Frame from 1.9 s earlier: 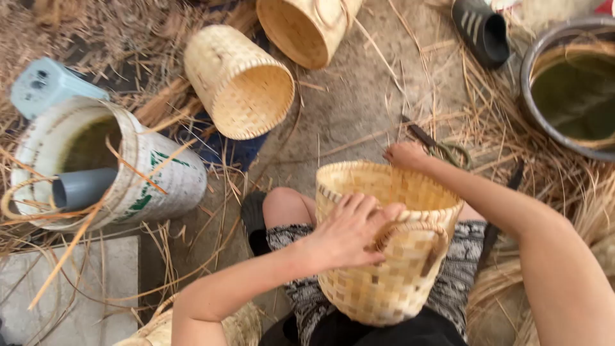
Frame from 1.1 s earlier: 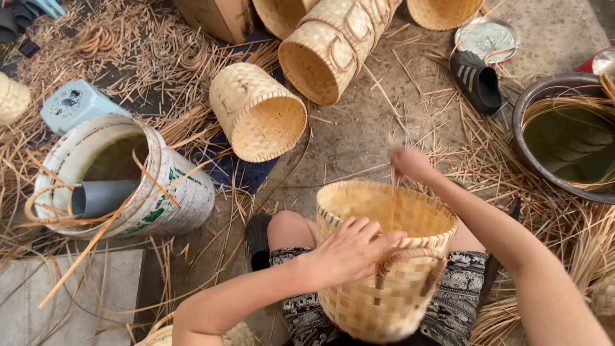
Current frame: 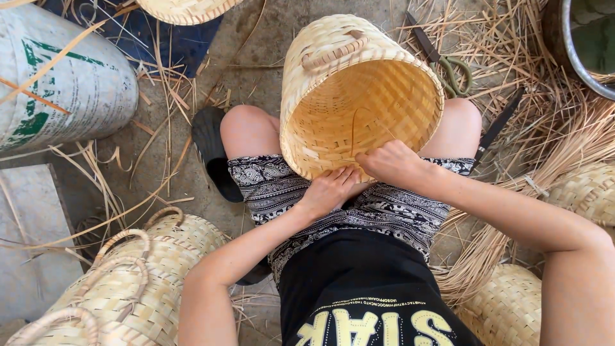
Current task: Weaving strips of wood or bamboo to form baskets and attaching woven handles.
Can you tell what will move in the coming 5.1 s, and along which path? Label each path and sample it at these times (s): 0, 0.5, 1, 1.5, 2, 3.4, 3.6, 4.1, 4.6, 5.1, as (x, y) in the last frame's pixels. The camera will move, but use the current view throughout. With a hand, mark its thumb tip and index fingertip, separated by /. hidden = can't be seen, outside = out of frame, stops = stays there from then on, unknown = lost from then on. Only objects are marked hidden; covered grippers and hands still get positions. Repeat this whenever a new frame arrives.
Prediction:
woven bamboo basket with handles: (359, 101) (370, 102) (363, 114) (365, 116) (370, 87) (353, 92) (354, 92) (353, 92) (359, 92) (354, 90)
thin bamboo binding strip: (354, 130) (363, 118) (369, 117) (377, 116) (386, 115) (382, 114) (375, 106) (371, 98) hidden hidden
left hand: (349, 186)/(354, 170) (355, 187)/(362, 175) (353, 182)/(356, 166) (345, 184)/(352, 171) (351, 115)/(352, 114) (353, 104)/(353, 111) (353, 101)/(352, 107) (355, 96)/(353, 103) (355, 86)/(354, 92) (356, 83)/(354, 94)
right hand: (369, 166)/(372, 163) (358, 160)/(357, 158) (340, 153)/(329, 141) (350, 101)/(354, 91) (409, 136)/(406, 127) (383, 117)/(387, 101) (373, 112)/(382, 98) (374, 105)/(385, 93) (376, 97)/(384, 85) (370, 92)/(385, 81)

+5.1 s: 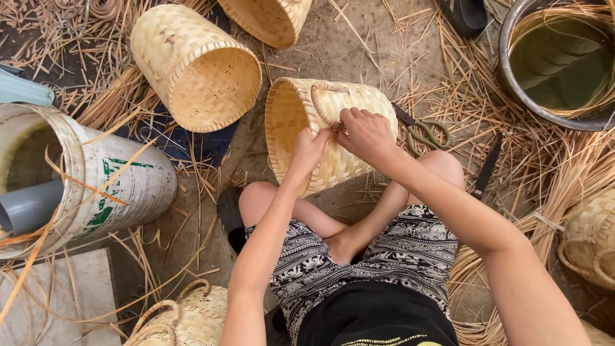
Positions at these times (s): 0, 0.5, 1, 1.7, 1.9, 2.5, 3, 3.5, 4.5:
woven bamboo basket with handles: (329, 135) (329, 127) (346, 134) (331, 140) (352, 156) (354, 159) (324, 150) (326, 155) (339, 132)
thin bamboo binding strip: hidden hidden hidden hidden (348, 173) (347, 173) (410, 189) (348, 190) (349, 173)
left hand: (328, 129)/(329, 138) (350, 184)/(349, 175) (356, 193)/(356, 188) (331, 158)/(327, 151) (335, 160)/(339, 153) (337, 162)/(341, 155) (310, 165)/(316, 155) (321, 166)/(323, 160) (348, 202)/(351, 186)
right hand: (340, 134)/(349, 123) (355, 163)/(363, 154) (352, 175)/(356, 174) (360, 153)/(368, 146) (352, 181)/(359, 181) (359, 192)/(350, 192) (516, 197)/(511, 205) (358, 160)/(354, 151) (345, 158)/(349, 161)

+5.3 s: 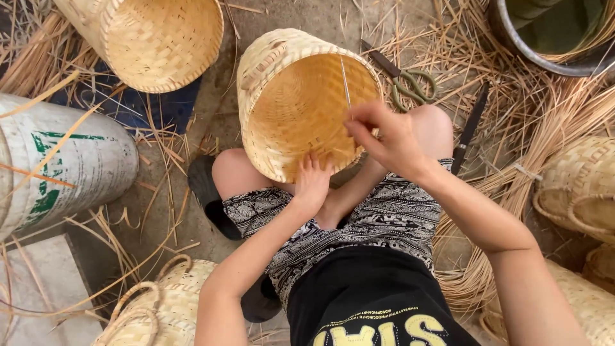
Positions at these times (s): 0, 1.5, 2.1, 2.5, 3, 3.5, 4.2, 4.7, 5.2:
woven bamboo basket with handles: (309, 106) (319, 102) (316, 99) (319, 97) stops
thin bamboo binding strip: (354, 144) (332, 139) (331, 126) (351, 123) (331, 149) (366, 140) (355, 139) (364, 123) (322, 138)
long metal needle: (345, 82) hidden hidden (336, 99) hidden hidden hidden hidden hidden
left hand: (322, 174)/(327, 152) (326, 182)/(317, 158) stops
right hand: (350, 124)/(356, 102) (322, 125)/(329, 124) (320, 108)/(324, 112) (359, 115)/(350, 110) (345, 159)/(343, 152) (348, 160)/(344, 155) (337, 164)/(336, 157) (341, 147)/(338, 144) (318, 124)/(307, 118)

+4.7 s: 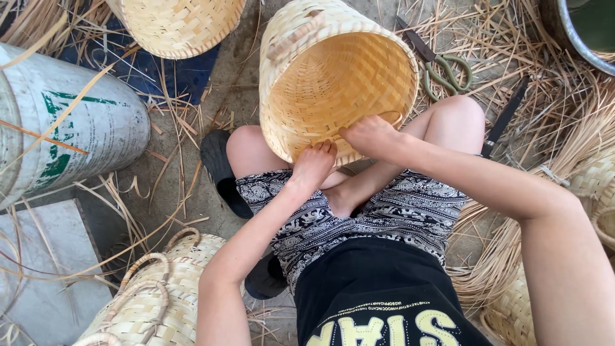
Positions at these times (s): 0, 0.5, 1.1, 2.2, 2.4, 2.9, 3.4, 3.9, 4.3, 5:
woven bamboo basket with handles: (337, 82) (342, 82) (342, 85) (340, 81) (336, 72) (323, 73) (342, 85) (349, 87) (348, 94) (340, 89)
thin bamboo binding strip: (384, 115) (343, 130) (344, 121) (336, 119) (340, 101) (332, 106) (350, 138) (355, 168) (354, 176) (363, 173)
long metal needle: hidden hidden hidden hidden hidden hidden (339, 199) (360, 217) (349, 217) (365, 211)
left hand: (335, 166)/(330, 145) (330, 166)/(330, 145) (334, 170)/(331, 146) (331, 165)/(334, 138) (321, 153)/(326, 141) (309, 157)/(305, 142) (335, 160)/(343, 138) (340, 164)/(346, 141) (344, 165)/(352, 144) (358, 156)/(356, 148)
right hand: (357, 139)/(354, 136) (341, 115)/(329, 106) (340, 112)/(342, 117) (347, 117)/(347, 110) (343, 135)/(339, 134) (328, 154)/(329, 146) (358, 129)/(365, 127) (352, 127)/(358, 130) stops

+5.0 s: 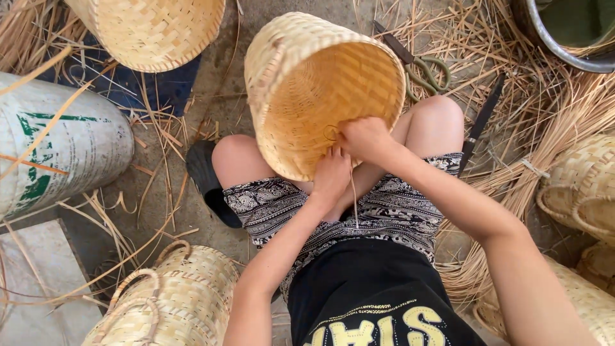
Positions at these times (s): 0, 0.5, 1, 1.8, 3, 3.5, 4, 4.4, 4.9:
woven bamboo basket with handles: (324, 96) (309, 99) (322, 88) (317, 71) (319, 23) (330, 120) (336, 119) (335, 97) (322, 100)
thin bamboo binding strip: (352, 178) (352, 189) (355, 217) (364, 175) (331, 131) (286, 124) (306, 128) (295, 136) hidden
long metal needle: (357, 215) (395, 258) (396, 282) (409, 208) (337, 194) (296, 207) (342, 188) (330, 178) hidden
green-handled scissors: (414, 63) (414, 63) (414, 63) (455, 57) (476, 63) (446, 86) (460, 91) stops
left hand: (346, 161)/(343, 153) (344, 158)/(341, 132) (357, 158)/(345, 141) (334, 130)/(329, 121) (333, 103)/(335, 91) (294, 75)/(293, 66) (334, 108)/(299, 67) (313, 103)/(273, 76) (248, 42)/(271, 54)
right hand: (339, 133)/(348, 135) (367, 225)/(372, 228) (415, 159)/(403, 166) (450, 74)/(473, 78) (463, 82)/(492, 87) (448, 101)/(460, 98) (396, 118)/(391, 111) (327, 180)/(327, 175) (407, 139)/(394, 122)

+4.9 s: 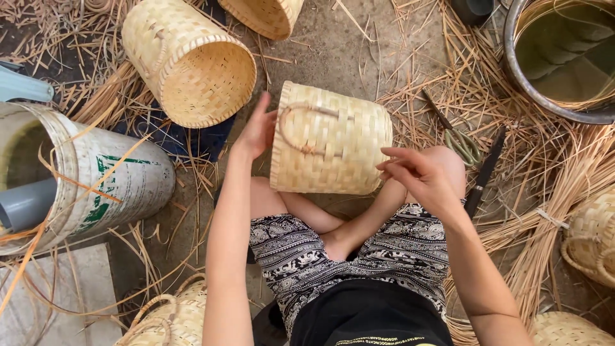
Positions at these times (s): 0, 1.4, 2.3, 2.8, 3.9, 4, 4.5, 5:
woven bamboo basket with handles: (331, 139) (344, 190) (335, 165) (342, 167) (339, 184) (338, 187) (344, 207) (342, 205)
thin bamboo binding strip: hidden (390, 291) (286, 128) (284, 215) (319, 176) hidden hidden hidden
long metal needle: hidden hidden hidden hidden hidden hidden (338, 199) (316, 193)
left hand: (269, 95)/(289, 104) (317, 215)/(325, 203) (302, 191)/(322, 175) (317, 205)/(330, 190) (289, 202)/(307, 187) (292, 206)/(313, 190) (294, 197)/(315, 194) (290, 190)/(315, 187)
right hand: (396, 167)/(385, 153) (361, 229)/(363, 221) (338, 295)/(329, 288) (337, 222)/(337, 209) (347, 151)/(328, 134) (335, 161)/(307, 166) (365, 208)/(349, 192) (322, 191)/(319, 181)

